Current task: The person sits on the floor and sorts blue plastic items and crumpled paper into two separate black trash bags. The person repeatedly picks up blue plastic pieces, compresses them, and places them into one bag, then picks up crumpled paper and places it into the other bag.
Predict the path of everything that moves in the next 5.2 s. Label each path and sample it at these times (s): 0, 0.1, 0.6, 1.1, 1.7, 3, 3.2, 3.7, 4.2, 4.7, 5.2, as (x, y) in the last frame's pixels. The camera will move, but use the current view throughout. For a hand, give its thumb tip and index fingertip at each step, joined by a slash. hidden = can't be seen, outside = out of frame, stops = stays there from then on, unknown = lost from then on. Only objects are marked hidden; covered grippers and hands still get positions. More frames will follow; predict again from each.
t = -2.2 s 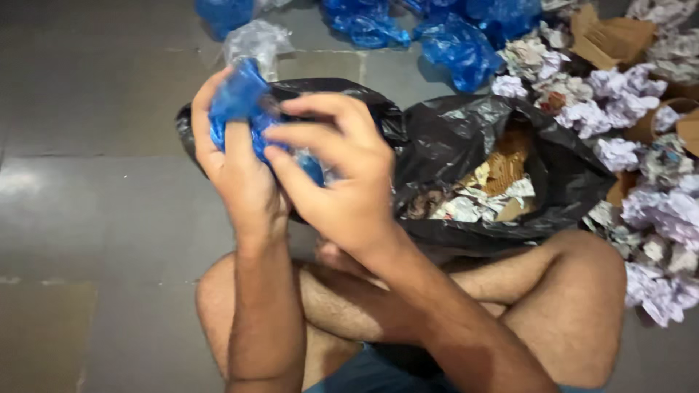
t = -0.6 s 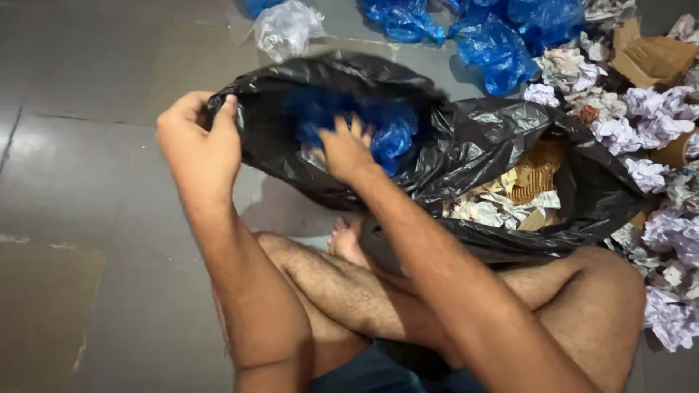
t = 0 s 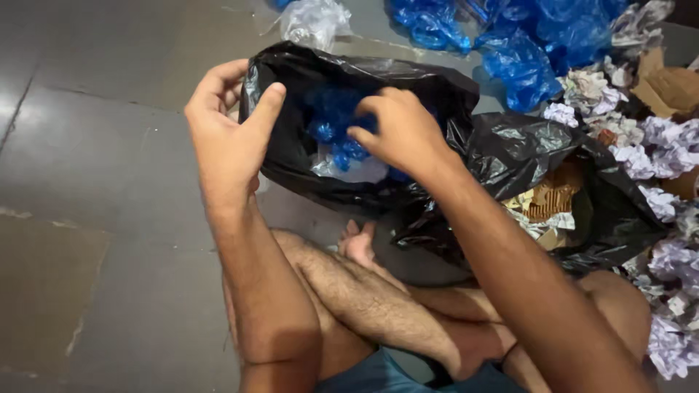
black trash bag holding plastics: (355, 129) (352, 128) (353, 139) (362, 128) (333, 121) (335, 124) (317, 123) (344, 118) (336, 99) (341, 140) (344, 130)
left hand: (275, 86)/(257, 67) (275, 87)/(259, 70) (227, 62)/(168, 49) (308, 65)/(306, 76) (267, 75)/(220, 73) (329, 168)/(323, 174) (295, 177)/(286, 162) (271, 179)/(287, 178) (254, 137)/(260, 126) (247, 126)/(244, 120) (257, 108)/(211, 110)
right hand: (351, 149)/(358, 113) (349, 164)/(374, 102) (370, 151)/(382, 109) (390, 24)/(382, 28) (398, 153)/(437, 137) (421, 132)/(423, 132) (374, 99)/(449, 46) (405, 43)/(397, 42) (418, 35)/(402, 37) (433, 75)/(422, 78) (447, 86)/(440, 97)

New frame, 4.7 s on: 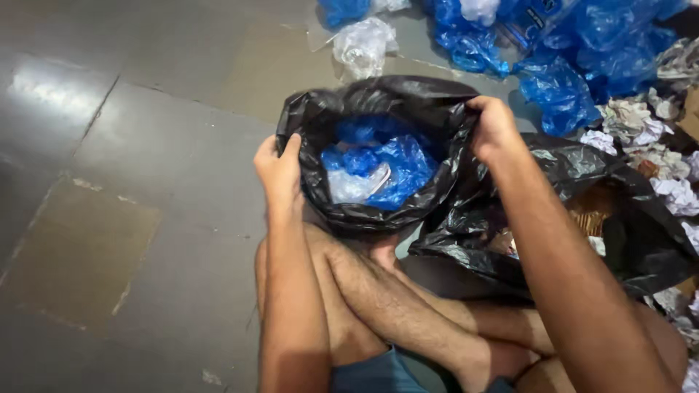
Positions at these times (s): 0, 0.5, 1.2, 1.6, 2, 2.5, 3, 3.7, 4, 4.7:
black trash bag holding plastics: (377, 151) (381, 141) (383, 116) (366, 144) (376, 141) (360, 152) (388, 140) (381, 143) stops
blue plastic bag: (557, 96) (557, 96) (557, 96) (557, 96) (557, 96) (559, 86) (586, 56) (467, 149) (398, 165) (408, 201)
left hand: (295, 128)/(292, 123) (307, 113)/(266, 112) (279, 119)/(271, 93) (264, 130)/(264, 127) (259, 133)/(264, 131) (272, 122)/(264, 139) (305, 133)/(308, 133) (446, 169)/(452, 147) (379, 152)/(378, 142) (352, 135)/(354, 134)
right hand: (472, 98)/(461, 100) (485, 109)/(477, 119) (504, 112)/(493, 119) (478, 136)/(479, 141) (495, 128)/(501, 139) (553, 126)/(603, 87) (606, 58)/(597, 46) (438, 167)/(430, 157) (451, 171)/(474, 156) (421, 204)/(404, 187)

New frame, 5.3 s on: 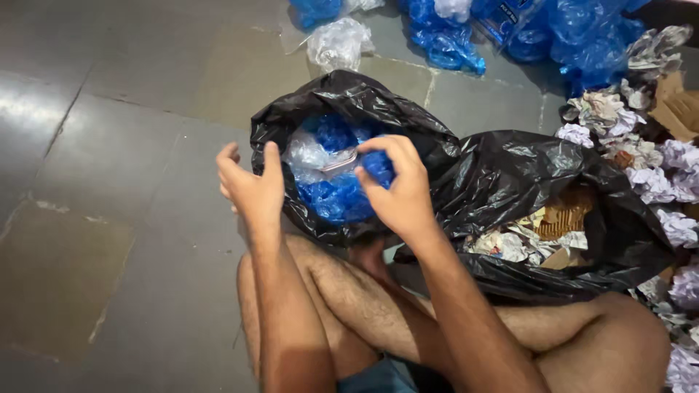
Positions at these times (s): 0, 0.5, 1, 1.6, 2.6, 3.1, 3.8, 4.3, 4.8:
black trash bag holding plastics: (349, 155) (344, 155) (355, 141) stops
large blue plastic bag: (590, 31) (590, 31) (590, 31) (590, 31) outside (555, 4) (451, 148) (424, 157) (419, 188)
left hand: (274, 149)/(234, 146) (254, 139)/(252, 142) (302, 169)/(236, 152) (278, 140)/(235, 134) (276, 140)/(260, 134) (331, 145)/(321, 140) (396, 167)/(376, 142) (343, 168)/(332, 159) (437, 222)/(378, 168)
right hand: (362, 172)/(366, 152) (349, 193)/(342, 160) (351, 191)/(349, 156) (455, 289)/(458, 283) (542, 45)/(567, 29) (546, 49)/(557, 45) (505, 166)/(509, 146) (506, 150)/(481, 139) (406, 208)/(400, 198)

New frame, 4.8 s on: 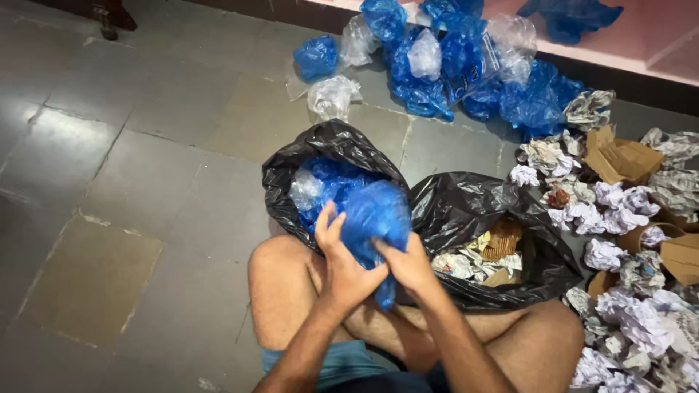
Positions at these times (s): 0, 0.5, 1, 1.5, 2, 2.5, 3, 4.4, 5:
large blue plastic bag: (375, 227) (350, 228) (400, 249) (340, 235) (344, 204) (343, 207) (338, 193) stops
clear whitish plastic bag: (425, 55) (425, 55) (425, 55) (425, 55) (425, 55) (425, 55) (425, 55) (421, 94) (388, 239)
left hand: (388, 254)/(340, 213) (325, 227)/(333, 214) (373, 264)/(381, 219) (343, 234)/(345, 223) (357, 196)/(352, 168) (361, 200)/(354, 164) (302, 190)/(298, 193) (340, 184)/(318, 166) (350, 226)/(346, 231)
right hand: (372, 242)/(369, 233) (384, 247)/(392, 219) (407, 247)/(397, 242) (373, 288)/(375, 264) (445, 303)/(445, 296) (460, 308)/(461, 301) (442, 239)/(442, 234) (445, 133)/(439, 134) (469, 233)/(465, 234)

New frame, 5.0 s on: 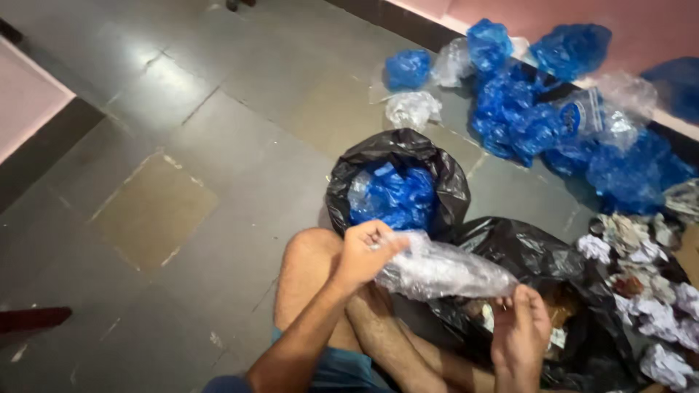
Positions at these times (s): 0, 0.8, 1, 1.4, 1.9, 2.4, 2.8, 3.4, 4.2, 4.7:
black trash bag holding plastics: (398, 188) (398, 188) (398, 188) (398, 188) (398, 188) (398, 188) (398, 188) (398, 188) (414, 196) (406, 197)
clear whitish plastic bag: (439, 270) (475, 278) (467, 276) (452, 277) (443, 266) (465, 316) (471, 311) (450, 275) (391, 183) (374, 189)
left hand: (402, 244)/(396, 247) (394, 228)/(408, 242) (443, 281)/(427, 225) (424, 261)/(428, 257) (438, 266)/(447, 259) (457, 324)/(493, 261) (457, 344)/(464, 256) (439, 278)/(446, 264) (356, 171)/(358, 173) (351, 200)/(344, 183)
right hand: (524, 288)/(519, 289) (482, 289)/(498, 277) (462, 298)/(470, 284) (487, 299)/(499, 290) (437, 309)/(443, 292) (442, 303)/(451, 269) (455, 315)/(457, 323) (430, 299)/(439, 271) (371, 201)/(377, 178) (375, 202)/(385, 185)

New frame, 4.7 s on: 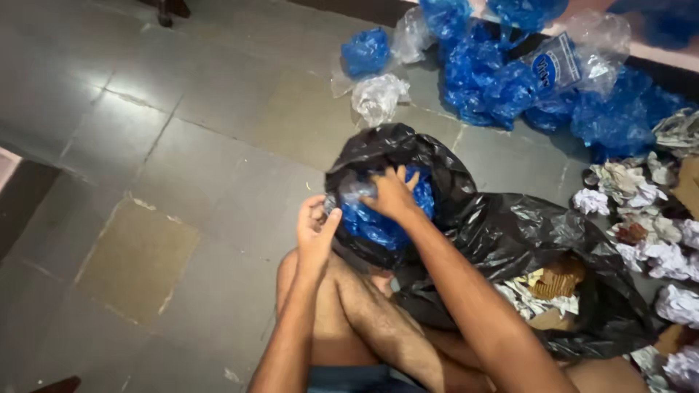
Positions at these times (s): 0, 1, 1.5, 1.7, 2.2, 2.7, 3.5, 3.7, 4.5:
clear whitish plastic bag: (360, 191) (376, 183) stops
small blue plastic bag: (509, 90) (509, 90) (509, 90) (509, 90) (509, 90) (509, 86) (437, 250) (413, 256) (403, 184)
left hand: (338, 213)/(326, 197) (344, 221)/(318, 195) (351, 229)/(330, 199) (347, 234)/(328, 206) (276, 235)/(293, 211) (289, 236)/(295, 213) (428, 254)/(427, 231) (395, 237)/(403, 245) (378, 288)/(370, 279)
right hand: (365, 204)/(371, 183) (383, 223)/(386, 192) (375, 231)/(378, 208) (371, 221)/(372, 200) (475, 125)/(481, 123) (497, 111)/(509, 103) (422, 267)/(425, 262) (472, 284)/(487, 274) (385, 183)/(396, 168)

